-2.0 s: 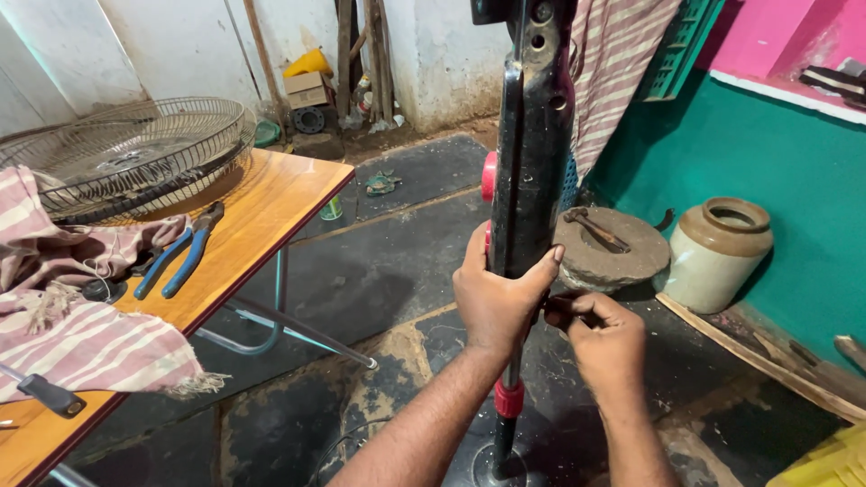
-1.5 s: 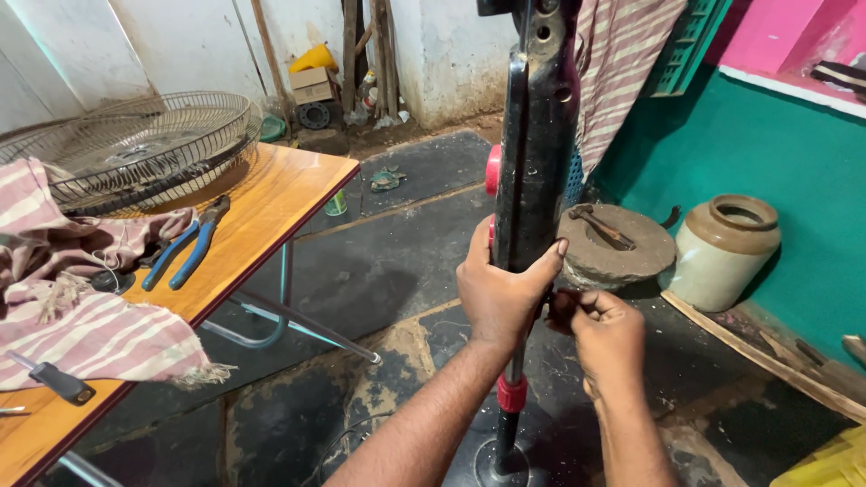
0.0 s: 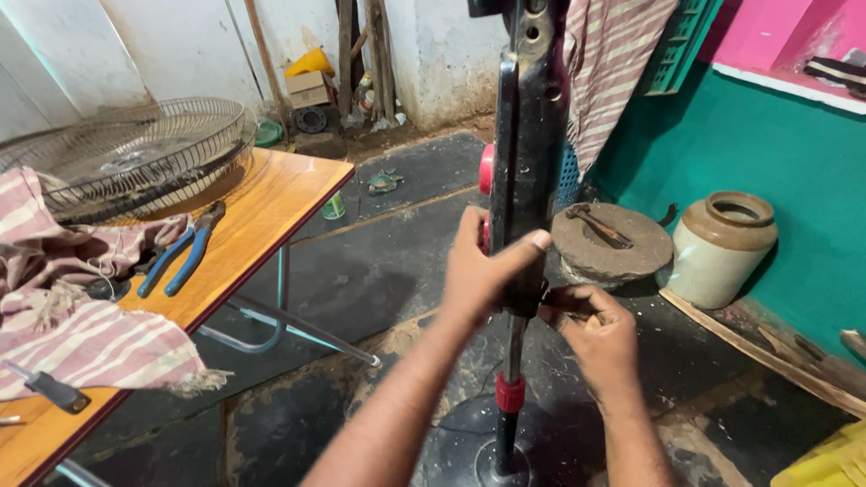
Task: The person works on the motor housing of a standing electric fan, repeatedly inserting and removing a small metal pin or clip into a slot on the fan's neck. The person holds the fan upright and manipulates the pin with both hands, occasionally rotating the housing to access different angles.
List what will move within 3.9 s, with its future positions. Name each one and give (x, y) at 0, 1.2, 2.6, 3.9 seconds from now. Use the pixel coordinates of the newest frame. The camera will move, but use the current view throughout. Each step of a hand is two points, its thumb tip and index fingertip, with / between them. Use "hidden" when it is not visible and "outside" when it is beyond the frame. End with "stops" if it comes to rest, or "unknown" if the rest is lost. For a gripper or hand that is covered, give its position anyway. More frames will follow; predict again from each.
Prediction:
left hand: (543, 232)/(509, 217) (556, 244)/(541, 205) (515, 214)/(528, 201) (518, 218)/(522, 208)
right hand: (549, 313)/(556, 299) (559, 315)/(555, 310) (548, 313)/(550, 300) (543, 296)/(539, 309)

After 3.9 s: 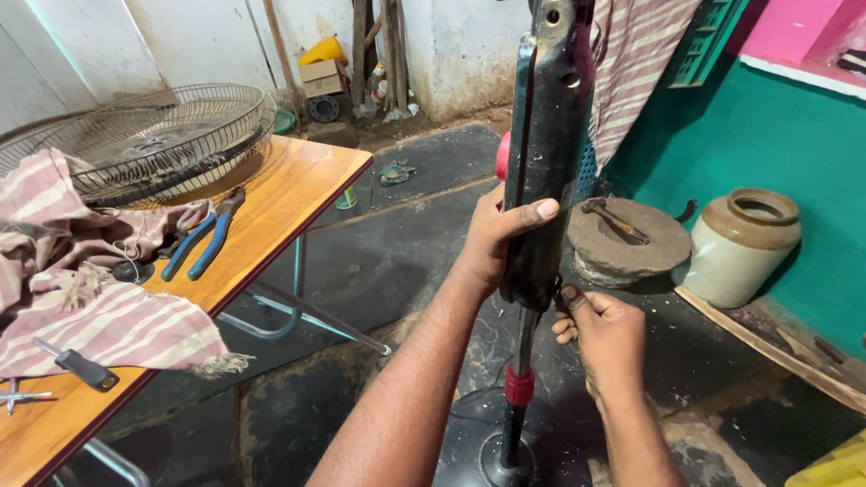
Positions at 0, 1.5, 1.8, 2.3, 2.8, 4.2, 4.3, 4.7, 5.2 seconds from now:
black pedestal fan with red knobs: (540, 192) (539, 185) (550, 186) (570, 188) (572, 183) (545, 195) (544, 194) (537, 206) (545, 211)
left hand: (546, 207)/(548, 198) (550, 199)/(552, 188) (561, 199)/(554, 192) (589, 197)/(570, 182) (589, 194)/(564, 177) (567, 219)/(534, 175) (563, 234)/(528, 179) (548, 292)/(528, 239) (539, 278)/(534, 249)
right hand: (563, 289)/(558, 302) (551, 327)/(548, 313) (553, 316)/(560, 315) (535, 340)/(543, 312) (552, 321)/(552, 306) (526, 315)/(532, 293) (536, 311)/(535, 301) (541, 293)/(529, 288) (546, 300)/(531, 284)

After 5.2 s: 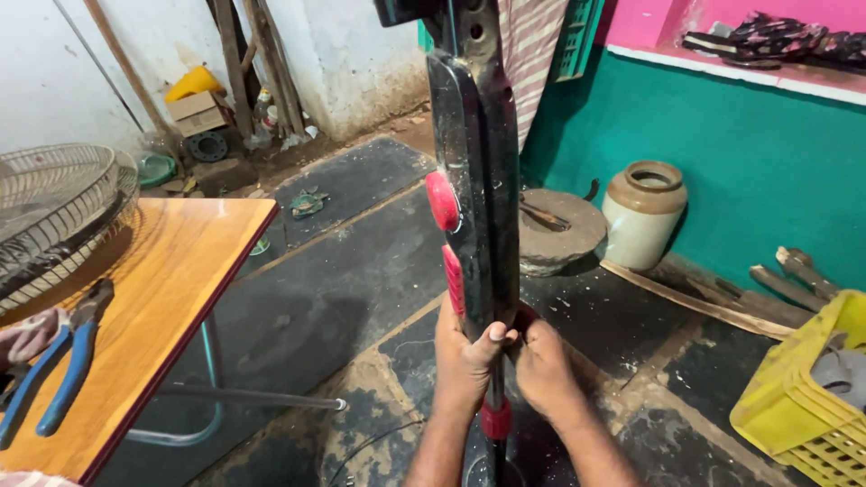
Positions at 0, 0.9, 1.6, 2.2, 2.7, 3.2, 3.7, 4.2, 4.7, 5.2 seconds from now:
black pedestal fan with red knobs: (484, 237) (489, 223) (474, 224) (476, 232) (469, 235) (466, 237) (460, 238) stops
left hand: (502, 322)/(484, 280) (510, 310)/(486, 273) (518, 288)/(470, 263) (530, 300)/(481, 253) (530, 279)/(460, 263) (530, 309)/(473, 254) (518, 297)/(472, 254) (533, 282)/(463, 258) (522, 271)/(476, 250) (521, 300)/(502, 253)
right hand: (507, 326)/(487, 313) (510, 317)/(498, 299) (506, 323)/(497, 331) (499, 344)/(499, 335) (532, 301)/(522, 296) (472, 352)/(475, 337) (465, 329)/(468, 335) (465, 325)/(452, 313) (453, 334)/(459, 322) (444, 342)/(450, 320)

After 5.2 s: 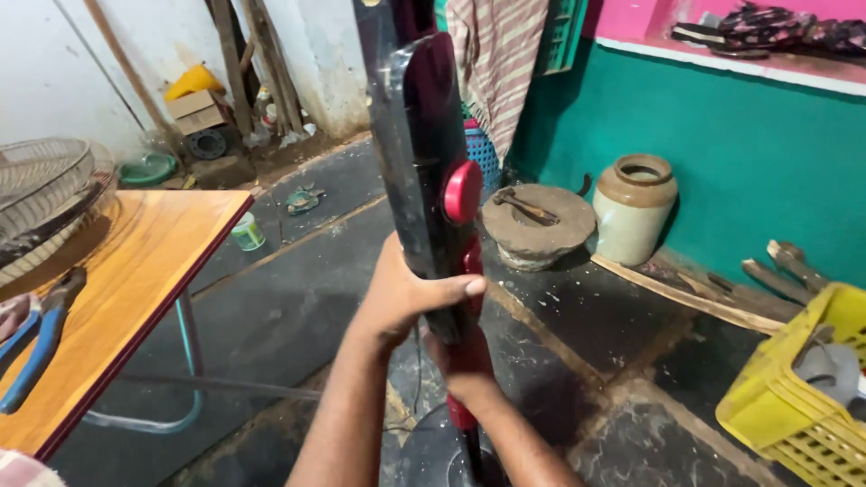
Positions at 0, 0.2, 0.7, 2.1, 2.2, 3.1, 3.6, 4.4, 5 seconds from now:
black pedestal fan with red knobs: (436, 237) (440, 233) (441, 231) (432, 225) (440, 230) (428, 251) (438, 231) (435, 225) (436, 217)
left hand: (481, 285)/(469, 242) (489, 264)/(458, 239) (475, 257)/(444, 216) (476, 229)/(423, 213) (480, 222)/(413, 212) (468, 241)/(415, 203) (493, 215)/(425, 218) (479, 224)/(429, 203) (471, 236)/(452, 197)
right hand: (426, 336)/(435, 315) (435, 332)/(442, 325) (438, 339)/(444, 354) (447, 333)/(449, 347) (443, 335)/(447, 348) (442, 337)/(446, 343) (434, 340)/(436, 343) (441, 345)/(443, 341) (442, 339)/(443, 349)

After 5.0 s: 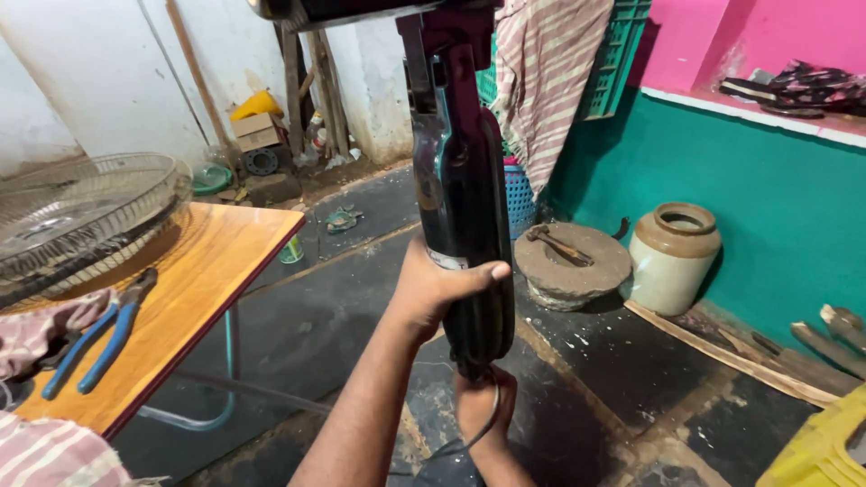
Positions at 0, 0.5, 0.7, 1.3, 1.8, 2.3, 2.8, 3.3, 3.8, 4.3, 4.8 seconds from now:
black pedestal fan with red knobs: (468, 248) (445, 252) (443, 244) (451, 274) (460, 269) (441, 269) (443, 276) (449, 270) stops
black power cord: (484, 426) (484, 426) (484, 426) (484, 426) (484, 426) (561, 403) (634, 408) (450, 411) (423, 437) outside hidden
left hand: (504, 272)/(487, 232) (488, 273)/(444, 239) (461, 279)/(474, 237) (498, 282)/(442, 240) (520, 319)/(461, 226) (498, 311)/(436, 234) (487, 321)/(432, 251) (437, 378)/(424, 325) (430, 359)/(425, 333) (527, 442)/(521, 440) (516, 417)/(541, 386)
right hand: (463, 365)/(463, 376) (460, 367)/(464, 378) (458, 365)/(465, 375) (458, 363)/(463, 375) (448, 371)/(455, 347) (541, 348)/(526, 341) (636, 338)/(653, 338) (478, 368)/(467, 381) (481, 371)/(464, 391) (484, 449)/(474, 457) outside

